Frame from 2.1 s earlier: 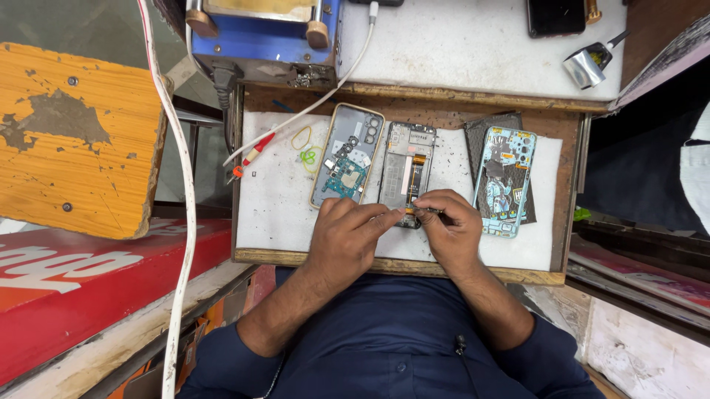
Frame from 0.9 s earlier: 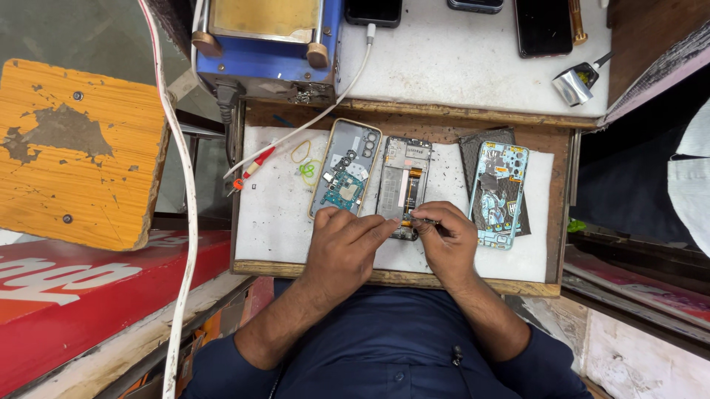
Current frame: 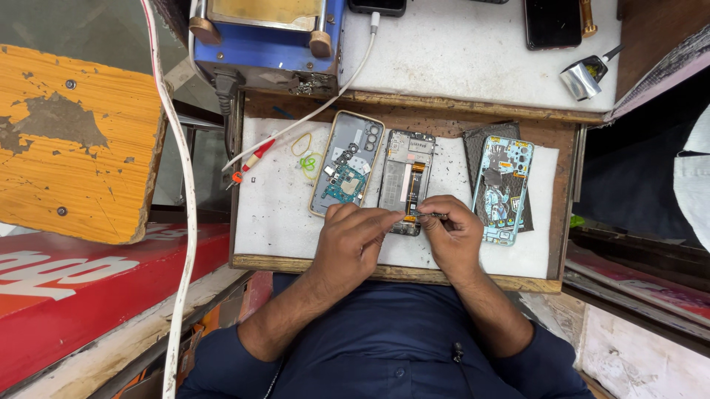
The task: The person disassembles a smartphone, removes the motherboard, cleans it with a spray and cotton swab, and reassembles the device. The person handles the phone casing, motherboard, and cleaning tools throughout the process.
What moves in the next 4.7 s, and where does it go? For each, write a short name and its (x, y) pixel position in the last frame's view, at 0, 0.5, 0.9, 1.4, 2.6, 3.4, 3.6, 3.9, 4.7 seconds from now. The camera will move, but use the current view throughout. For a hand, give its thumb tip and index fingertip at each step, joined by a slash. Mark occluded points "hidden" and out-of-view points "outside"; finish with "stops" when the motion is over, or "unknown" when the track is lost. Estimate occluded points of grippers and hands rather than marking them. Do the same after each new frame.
small charging-port board: (424, 215) (421, 213) (421, 213) (418, 219) (407, 212) (421, 214) (422, 216) (425, 213) (439, 349)
left hand: (380, 231)/(399, 214) (379, 229)/(399, 211) (379, 227)/(402, 211) (382, 228)/(392, 214) (381, 226)/(384, 202) (387, 224)/(389, 210) (387, 225)/(388, 208) (380, 216)/(381, 202) (298, 194)/(291, 177)
right hand: (420, 215)/(421, 209) (415, 213)/(416, 207) (414, 213)/(415, 207) (415, 222)/(414, 213) (403, 211)/(406, 209) (411, 212)/(416, 212) (413, 215)/(416, 212) (419, 217)/(419, 215) (444, 313)/(449, 316)

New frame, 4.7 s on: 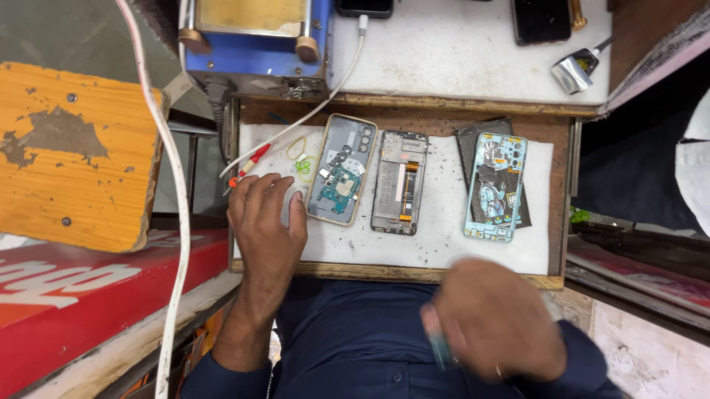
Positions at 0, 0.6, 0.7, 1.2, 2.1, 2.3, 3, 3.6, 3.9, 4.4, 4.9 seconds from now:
small charging-port board: (439, 348) (414, 264) (403, 247) (448, 222) (397, 229) (396, 228) (402, 228) stops
left hand: (298, 198)/(289, 181) (349, 231)/(348, 213) (370, 249)/(370, 230) (366, 232)/(363, 228) (373, 241)/(379, 229) (370, 239)/(376, 228) (385, 242)/(391, 231) (391, 237)/(390, 225) (385, 241)/(391, 227) (386, 243)/(395, 220) (382, 238)/(391, 217)
right hand: (443, 311)/(449, 314) (405, 265)/(409, 263) (397, 251)/(396, 239) (444, 220)/(441, 215) (412, 244)/(413, 220) (410, 242)/(413, 221) (418, 243)/(418, 220) (418, 239)/(422, 220) (417, 240)/(415, 226) (419, 244)/(411, 229) (413, 240)/(405, 226)

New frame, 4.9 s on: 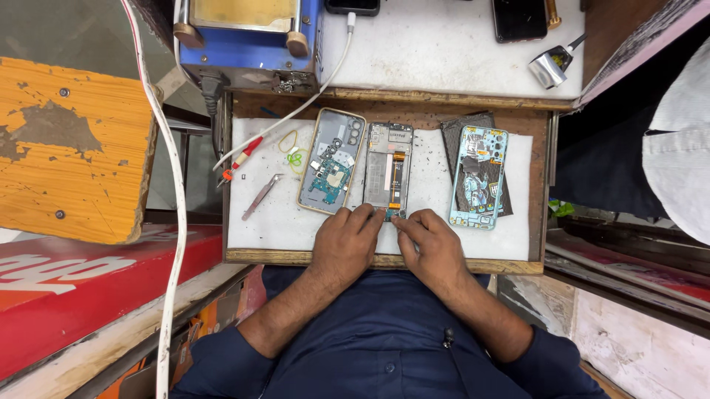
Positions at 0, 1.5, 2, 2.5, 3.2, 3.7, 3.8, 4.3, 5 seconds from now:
left hand: (372, 230)/(381, 209) (367, 235)/(376, 216) outside outside (289, 288)/(294, 293) (289, 283)/(297, 289) (292, 281)/(300, 287) (296, 269)/(291, 275) (332, 206)/(317, 172)
right hand: (402, 232)/(394, 218) (396, 239)/(387, 226) (406, 231)/(396, 218) (409, 236)/(398, 225) (411, 251)/(400, 241) (414, 250)/(404, 242) (415, 247)/(405, 239) (411, 232)/(403, 222) (409, 239)/(400, 229)

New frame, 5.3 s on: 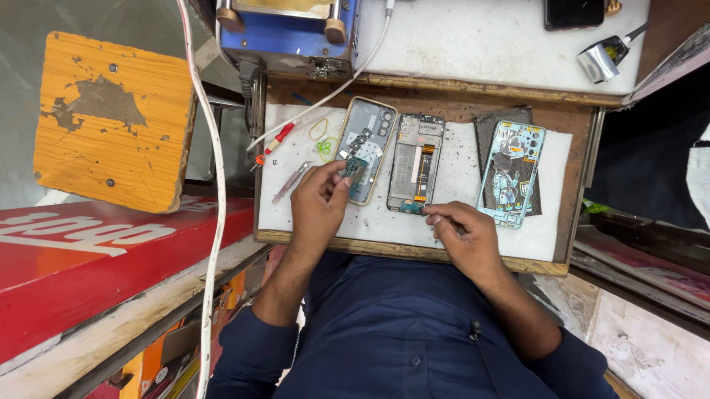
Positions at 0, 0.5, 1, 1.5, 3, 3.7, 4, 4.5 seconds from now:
phone chassis with orange flex cable: (416, 164) (416, 164) (416, 164) (416, 164) (415, 196) stops
teal motherboard: (353, 170) (400, 188) (401, 207) (406, 193) (379, 169) (387, 184) (404, 194) (405, 193)
left hand: (350, 182)/(346, 163) (382, 208)/(391, 198) (381, 210)/(380, 193) (397, 218)/(388, 174) (370, 192)/(362, 155) (379, 204)/(374, 165) (346, 179)/(336, 156) (375, 195)/(369, 169)
right hand: (432, 218)/(424, 209) (420, 193)/(412, 187) (424, 201)/(412, 190) (432, 198)/(424, 204) (432, 198)/(439, 173) (426, 204)/(431, 174) (413, 204)/(413, 181) (417, 203)/(416, 179)

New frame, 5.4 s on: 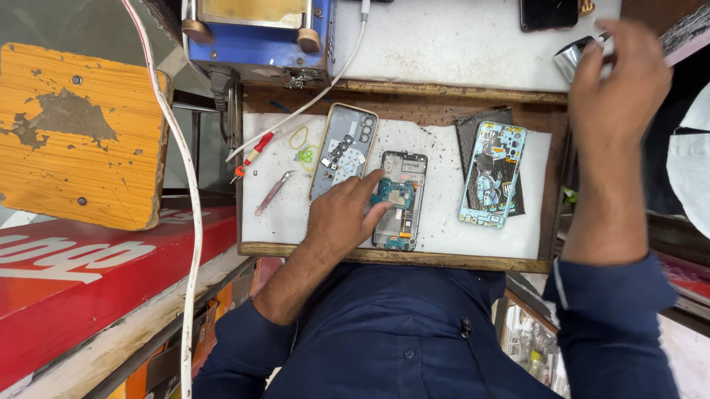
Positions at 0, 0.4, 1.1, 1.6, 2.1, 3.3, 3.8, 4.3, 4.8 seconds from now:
white toothbrush: hidden hidden (332, 172) (336, 200) (326, 200) (324, 202) (328, 200) (333, 196) (335, 182)
clear spray bottle: hidden hidden hidden hidden outside (399, 7) (399, 7) (399, 7) (393, 8)
left hand: (391, 207)/(380, 171) (366, 206)/(364, 192) (363, 177)/(374, 167) (348, 212)/(354, 209) (339, 213)/(344, 209) (339, 214)/(345, 211) (339, 215)/(345, 211) (346, 212)/(351, 208) (340, 201)/(348, 194)
right hand: (600, 49)/(600, 27) (599, 16)/(595, 3) (379, 223)/(373, 211) outside outside unknown

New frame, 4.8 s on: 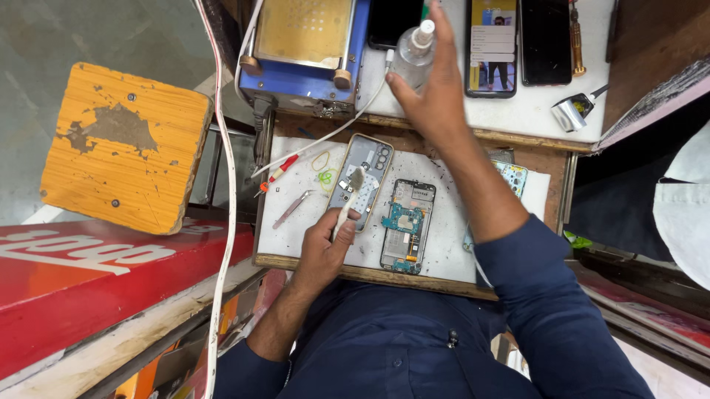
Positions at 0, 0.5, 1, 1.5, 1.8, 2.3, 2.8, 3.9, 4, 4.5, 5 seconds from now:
white toothbrush: (347, 206) (345, 175) (368, 177) (377, 165) (383, 173) (381, 177) (381, 185) (346, 197) (353, 212) (368, 210) (370, 220)
clear spray bottle: (413, 58) (406, 160) (406, 170) (413, 174) (409, 185) (407, 193) (409, 199) (415, 57) stops
left hand: (351, 224)/(358, 219) (344, 198)/(342, 168) (365, 207)/(367, 174) (368, 198)/(374, 167) (369, 202)/(381, 174) (368, 205)/(379, 180) (370, 205)/(378, 190) (347, 219)/(355, 208) (357, 226)/(362, 218) (361, 237)/(360, 210) (367, 240)/(369, 219)
right hand: (383, 70)/outside (396, 183)/(420, 115) (391, 182)/(424, 125) (392, 184)/(420, 130) (386, 195)/(402, 154) (385, 198)/(400, 163) (392, 215)/(401, 176) (411, 70)/(471, 8) (432, 127)/(453, 86) (431, 230)/(431, 206) (415, 233)/(425, 226)

